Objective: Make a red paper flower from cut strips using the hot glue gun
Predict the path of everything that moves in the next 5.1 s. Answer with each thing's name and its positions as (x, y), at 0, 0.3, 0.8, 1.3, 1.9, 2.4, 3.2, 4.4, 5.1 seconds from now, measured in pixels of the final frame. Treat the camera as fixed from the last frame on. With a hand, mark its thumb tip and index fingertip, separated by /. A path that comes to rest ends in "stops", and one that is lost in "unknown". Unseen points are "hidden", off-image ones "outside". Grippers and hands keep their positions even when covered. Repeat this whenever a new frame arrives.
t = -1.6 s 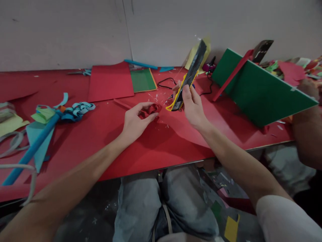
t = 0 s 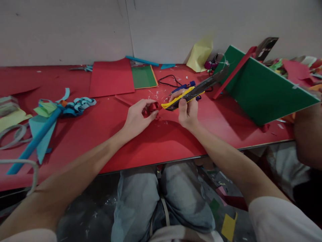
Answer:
yellow utility knife: (190, 93) (189, 94) (185, 95) (184, 89) (182, 90) (184, 89) (181, 90) (185, 87) (183, 89)
right hand: (180, 99)/(169, 102) (179, 100)/(168, 102) (175, 101)/(168, 103) (179, 94)/(172, 96) (178, 93)/(172, 97) (181, 90)/(174, 94) (178, 92)/(172, 97) (182, 90)/(175, 95) (181, 90)/(174, 94)

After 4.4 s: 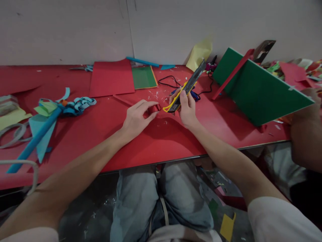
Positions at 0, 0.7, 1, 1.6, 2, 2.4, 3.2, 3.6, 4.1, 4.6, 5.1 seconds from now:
yellow utility knife: (185, 89) (183, 91) (182, 92) (185, 90) (183, 91) (183, 90) (181, 92) (180, 92) (178, 89) (170, 105) hidden
right hand: (181, 91)/(175, 96) (181, 91)/(174, 95) (180, 91)/(173, 97) (182, 91)/(175, 95) (179, 92)/(172, 97) (181, 91)/(174, 95) (180, 91)/(173, 95) (179, 92)/(172, 96) (172, 95)/(173, 92) (170, 99)/(167, 101) (159, 111)/(162, 111)

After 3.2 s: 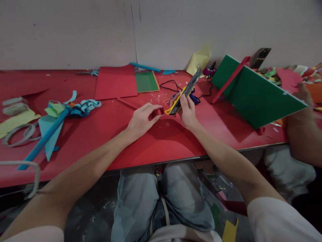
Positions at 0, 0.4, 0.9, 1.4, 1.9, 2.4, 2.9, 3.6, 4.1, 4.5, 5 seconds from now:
yellow utility knife: (183, 94) (182, 95) (180, 92) (173, 106) hidden hidden hidden (176, 108) stops
curled red paper strip: (157, 112) (157, 114) (154, 108) (154, 109) (158, 111) (159, 111) (157, 109) (156, 109) (162, 105) stops
left hand: (160, 114)/(161, 108) (161, 115)/(162, 108) (157, 111)/(156, 105) (157, 111)/(157, 105) (156, 114)/(158, 108) (160, 113)/(161, 106) (160, 112)/(154, 108) (158, 114)/(153, 109) (150, 104)/(148, 100) (144, 96)/(148, 103) (147, 103)/(163, 97)
right hand: (182, 93)/(175, 98) (180, 94)/(174, 99) (174, 97)/(175, 95) (172, 101)/(169, 103) (161, 113)/(164, 112) (163, 111)/(167, 113) (164, 105)/(164, 111) (159, 112)/(161, 107) (167, 101)/(168, 98) (164, 105)/(164, 103) (165, 105)/(167, 103)

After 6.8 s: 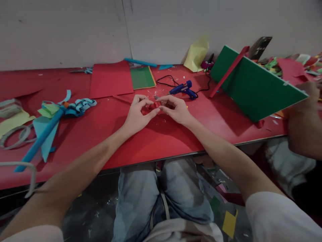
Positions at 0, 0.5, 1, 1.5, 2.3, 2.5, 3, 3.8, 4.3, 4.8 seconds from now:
curled red paper strip: (154, 106) (155, 107) (159, 107) (159, 105) (161, 102) (161, 103) (160, 106) (159, 107) (157, 106) (156, 107)
left hand: (156, 109)/(154, 106) (153, 105)/(153, 107) (157, 107)/(156, 106) (152, 98)/(146, 103) (156, 116)/(164, 110) (153, 122)/(160, 116) (150, 126)/(167, 121) (147, 97)/(145, 87) (153, 105)/(153, 99) (161, 109)/(156, 100)
right hand: (157, 107)/(155, 102) (157, 108)/(154, 102) (162, 103)/(157, 103) (162, 100)/(164, 101) (162, 100)/(164, 101) (161, 100)/(164, 101) (162, 100)/(164, 102) (160, 101)/(164, 103) (163, 103)/(162, 105) (160, 106)/(157, 108)

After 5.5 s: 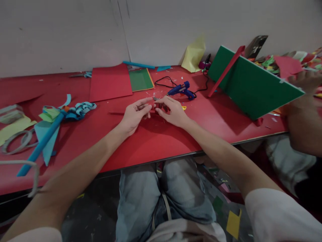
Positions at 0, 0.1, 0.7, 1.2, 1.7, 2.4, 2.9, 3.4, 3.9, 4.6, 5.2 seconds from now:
curled red paper strip: (153, 108) (153, 108) (156, 107) (152, 108) (152, 104) (152, 97) (146, 108) (150, 107) (151, 107) (153, 94) (157, 98)
left hand: (154, 108)/(152, 100) (153, 107)/(152, 99) (148, 101)/(147, 100) (147, 112)/(152, 103) (148, 111)/(145, 96) (137, 102)/(139, 100) (139, 104)/(141, 102) (140, 103)/(145, 100) (140, 104)/(147, 100) (133, 98)/(133, 100) (133, 100)/(133, 101)
right hand: (156, 109)/(154, 105) (157, 108)/(154, 105) (160, 103)/(157, 101) (154, 110)/(159, 110) (163, 103)/(162, 104) (165, 99)/(165, 93) (156, 108)/(163, 105) (153, 113)/(154, 109) (156, 110)/(157, 107) (175, 87)/(176, 87) (170, 91)/(171, 94)

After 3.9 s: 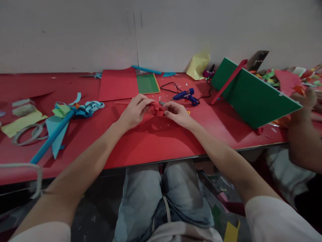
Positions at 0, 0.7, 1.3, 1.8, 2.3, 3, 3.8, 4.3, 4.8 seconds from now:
curled red paper strip: (157, 110) (159, 97) (163, 101) (161, 100) (164, 101) (150, 109) (162, 108) (159, 104) (160, 100)
left hand: (147, 106)/(154, 103) (140, 100)/(140, 102) (140, 102)/(140, 103) (136, 101)/(137, 102) (134, 103)/(138, 100) (132, 102)/(138, 101) (143, 111)/(145, 107) (142, 107)/(148, 105) (130, 100)/(139, 99)
right hand: (162, 112)/(162, 109) (181, 92)/(181, 92) (177, 95)/(177, 98) (171, 101)/(170, 98) (173, 102)/(173, 97) (155, 118)/(150, 114) (171, 106)/(163, 101) (168, 105)/(161, 98) (170, 100)/(171, 90)

